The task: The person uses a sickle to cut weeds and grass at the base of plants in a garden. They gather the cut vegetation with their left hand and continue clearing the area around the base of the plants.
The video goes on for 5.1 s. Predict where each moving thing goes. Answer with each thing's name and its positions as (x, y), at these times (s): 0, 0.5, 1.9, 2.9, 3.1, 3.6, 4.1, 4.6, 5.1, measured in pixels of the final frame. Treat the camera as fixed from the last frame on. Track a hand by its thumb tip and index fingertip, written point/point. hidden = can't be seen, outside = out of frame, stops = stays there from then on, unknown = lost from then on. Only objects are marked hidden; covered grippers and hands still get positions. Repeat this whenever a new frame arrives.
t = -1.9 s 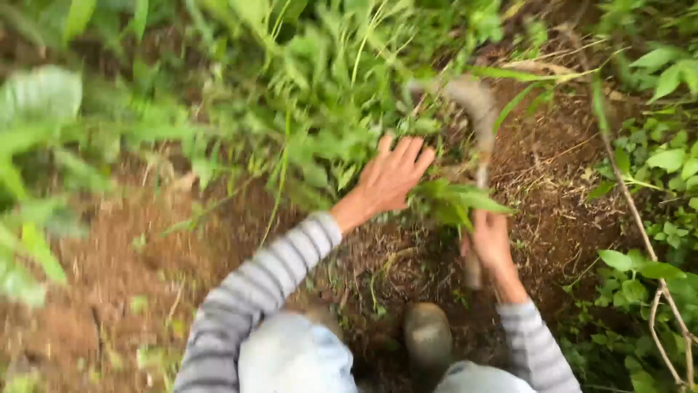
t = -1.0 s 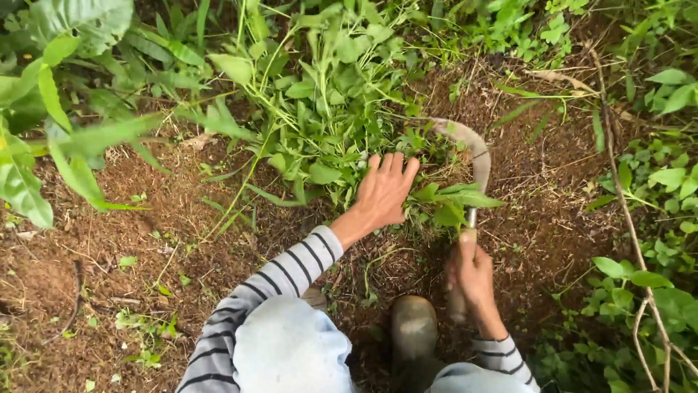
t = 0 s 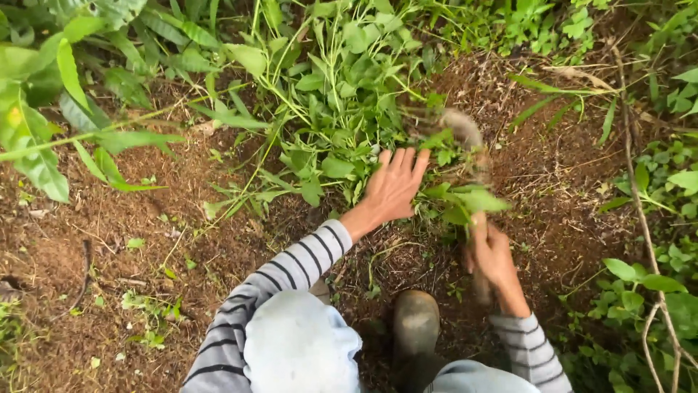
curved sickle with wooden handle: (480, 183) (478, 188) (478, 216) (512, 178) (455, 228) (521, 193) (448, 245) (416, 246) (496, 210)
bundle of leafy green weeds: (349, 126) (349, 127) (327, 155) (311, 181) (310, 182) (306, 181) (304, 173) (268, 171) (281, 144)
left hand: (409, 205)/(426, 153) (403, 200)/(425, 147) (397, 210)/(405, 201) (400, 203)/(416, 182) (395, 198)/(416, 181) (394, 209)/(413, 185) (394, 204)/(416, 171) (342, 211)/(362, 183) (347, 211)/(387, 171)
right hand: (478, 216)/(465, 244) (475, 227)/(463, 253) (473, 255)/(457, 273) (495, 213)/(481, 227) (449, 270)/(445, 303) (503, 221)/(483, 237) (446, 259)/(442, 284) (414, 265)/(417, 288) (473, 243)/(459, 255)

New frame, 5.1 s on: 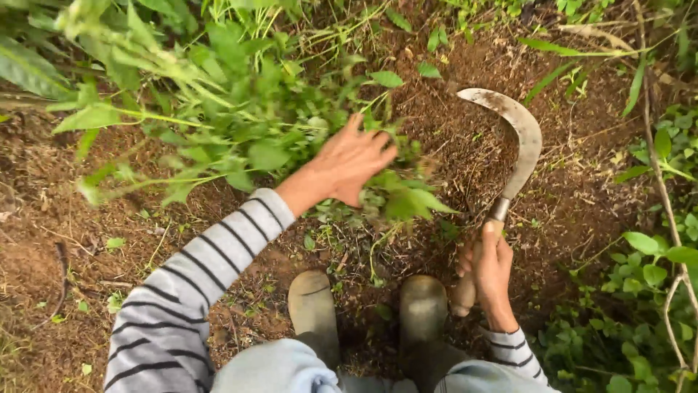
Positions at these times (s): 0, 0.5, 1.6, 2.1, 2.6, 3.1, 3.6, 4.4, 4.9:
curved sickle with wooden handle: (513, 188) (505, 195) (470, 139) (440, 75) (417, 66) (403, 156) (482, 96) (511, 58) (512, 42)
bundle of leafy green weeds: (273, 126) (310, 124) (235, 125) (227, 115) (218, 117) (237, 128) (305, 46) (326, 23) (314, 24)
left hand: (351, 197)/(394, 151) (389, 220)/(442, 179) (336, 160)/(334, 114) (335, 156)/(336, 97) (324, 162)/(308, 73) (302, 166)/(314, 103) (387, 90)/(425, 53) (409, 61)/(439, 32) (400, 60)/(446, 25)
right hand: (489, 224)/(473, 238) (487, 230)/(472, 247) (459, 178)/(437, 210) (428, 118)/(415, 148) (403, 107)/(399, 130) (397, 203)/(399, 224) (465, 144)/(444, 163) (499, 79)/(467, 111) (493, 92)/(482, 101)

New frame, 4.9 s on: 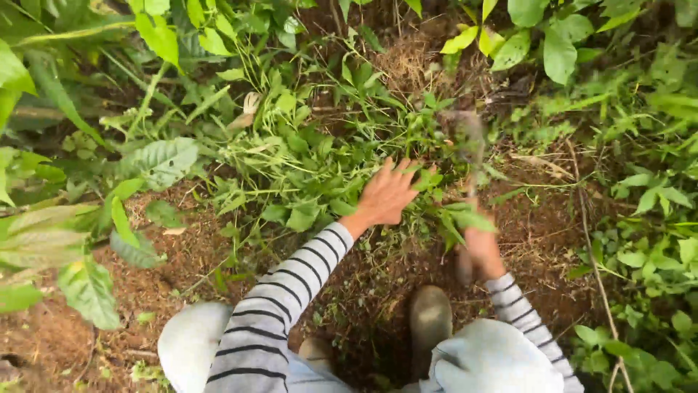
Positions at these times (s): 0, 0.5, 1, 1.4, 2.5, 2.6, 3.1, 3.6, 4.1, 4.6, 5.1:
curved sickle with wooden handle: (473, 180) (477, 193) (468, 196) (483, 191) (478, 234) (481, 212) (493, 199) (441, 190) (425, 181) (404, 241) (369, 154)
bundle of leafy green weeds: (327, 175) (340, 174) (318, 187) (314, 203) (308, 207) (297, 208) (265, 205) (266, 206) (263, 218) (254, 234) (255, 235)
left hand: (390, 201)/(423, 178) (399, 205)/(420, 181) (392, 219)/(406, 195) (390, 223)/(408, 196) (385, 239)/(414, 196) (384, 239)/(416, 193) (354, 219)/(358, 161) (357, 222)/(354, 171) (358, 230)/(361, 181) (343, 248)/(335, 197) (353, 245)/(331, 200)
right hand: (461, 216)/(454, 218) (474, 225)/(458, 256) (469, 221)/(453, 236) (480, 214)/(471, 230) (470, 246)/(471, 257) (471, 241)/(462, 254) (479, 234)/(471, 246) (438, 220)/(430, 256) (428, 208)/(423, 236) (407, 258)/(418, 290) (384, 186)/(388, 194)

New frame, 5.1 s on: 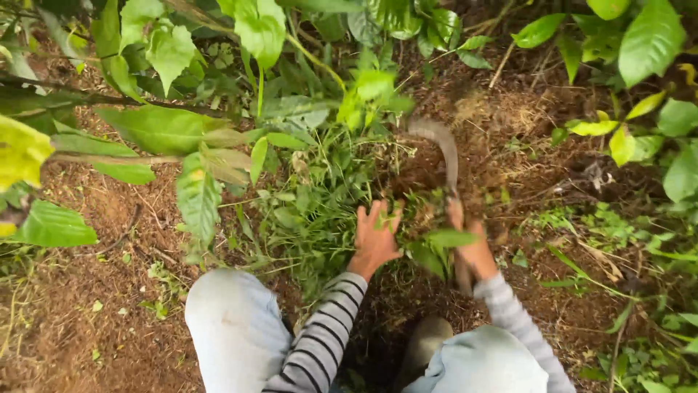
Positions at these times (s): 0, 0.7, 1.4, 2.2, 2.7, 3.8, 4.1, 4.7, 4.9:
curved sickle with wooden handle: (452, 183) (448, 266) (470, 244) (334, 286) (434, 162) (414, 201) (409, 184) (432, 242) (448, 255)
bundle of leafy green weeds: (333, 213) (331, 234) (337, 251) (226, 324) (232, 318) (203, 312) stops
left hand: (402, 258)/(401, 210) (401, 278)/(408, 225) (386, 260)/(414, 231) (296, 325)/(280, 285) (293, 317)/(275, 294) (379, 237)/(376, 235) (353, 258)/(353, 255) (359, 155)/(404, 142) (371, 183)/(379, 175)
right hand: (454, 219)/(450, 227) (455, 297)/(457, 333) (470, 276)/(458, 301) (346, 313)/(355, 317) (422, 194)/(416, 204) (413, 236)/(425, 230) (412, 218)/(430, 216) (427, 283)/(430, 290) (438, 292)/(438, 299)

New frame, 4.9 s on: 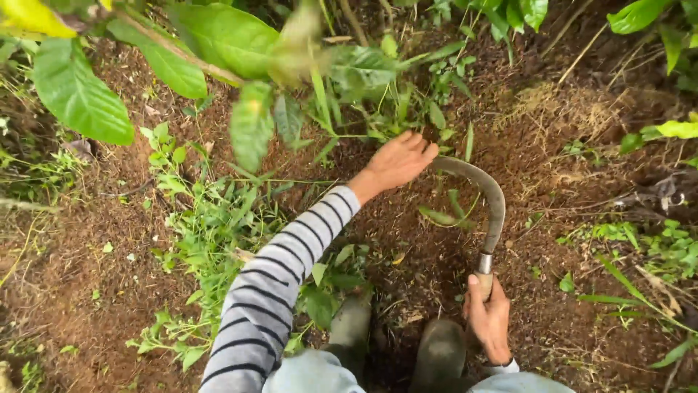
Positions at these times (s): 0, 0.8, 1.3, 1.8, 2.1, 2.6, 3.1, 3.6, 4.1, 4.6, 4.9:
curved sickle with wooden handle: (490, 242) (428, 118) (441, 207) (491, 117) (511, 142) (461, 165) (416, 146) (405, 105) (436, 183) (450, 199) (487, 179)
handful of thin grass stalks: (398, 115) (365, 130) (366, 157) (430, 111) (459, 97) (421, 133) (361, 143) (377, 127) (394, 186) (420, 248) (415, 196)
left hand: (418, 154)/(429, 146) (400, 164)/(386, 167) (366, 182)/(347, 181) (392, 121)/(419, 104) (419, 113)/(422, 76) (395, 163)/(392, 151) (352, 173)/(340, 171) (372, 156)/(349, 129) (353, 196)/(366, 191) (374, 243)/(398, 236) (377, 198)/(383, 185)
right hand: (472, 280)/(470, 289) (437, 161)/(457, 156) (438, 252)/(451, 256) (473, 160)/(473, 169) (488, 177)/(486, 188) (455, 190)/(448, 219) (422, 172)/(430, 211) (412, 143)/(433, 150) (439, 219)/(446, 233) (458, 226)/(456, 256) (490, 215)/(485, 242)

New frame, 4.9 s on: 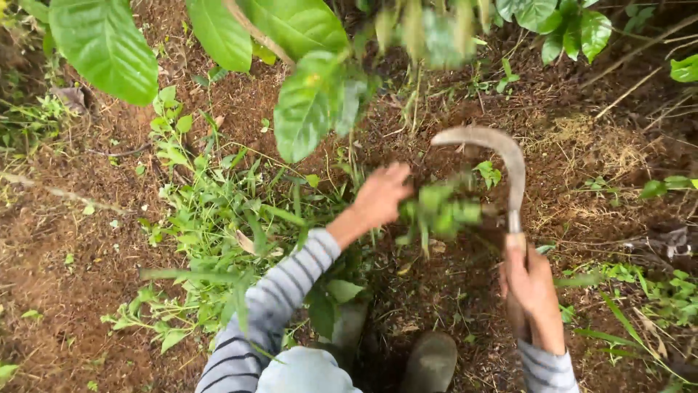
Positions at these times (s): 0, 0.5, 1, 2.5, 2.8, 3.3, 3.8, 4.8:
curved sickle with wooden handle: (515, 205) (487, 159) (466, 195) (507, 162) (474, 159) (463, 233) (475, 279) (468, 194)
handful of thin grass stalks: (436, 210) (433, 116) (421, 221) (444, 163) (433, 171) (436, 223) (436, 235) (437, 213)
left hand: (397, 206)/(405, 193) (403, 113)/(402, 97) (381, 235)/(385, 228) (403, 159)/(418, 147) (402, 167)/(414, 151) (399, 207)/(407, 204) (398, 221)/(413, 202) (412, 237)/(407, 222)
right hand: (514, 242)/(501, 267) (479, 198)/(476, 217) (453, 225)/(459, 245) (496, 194)/(485, 211) (469, 183)/(470, 202) (463, 255)/(453, 275) (480, 324)/(471, 331) (470, 216)/(462, 238)

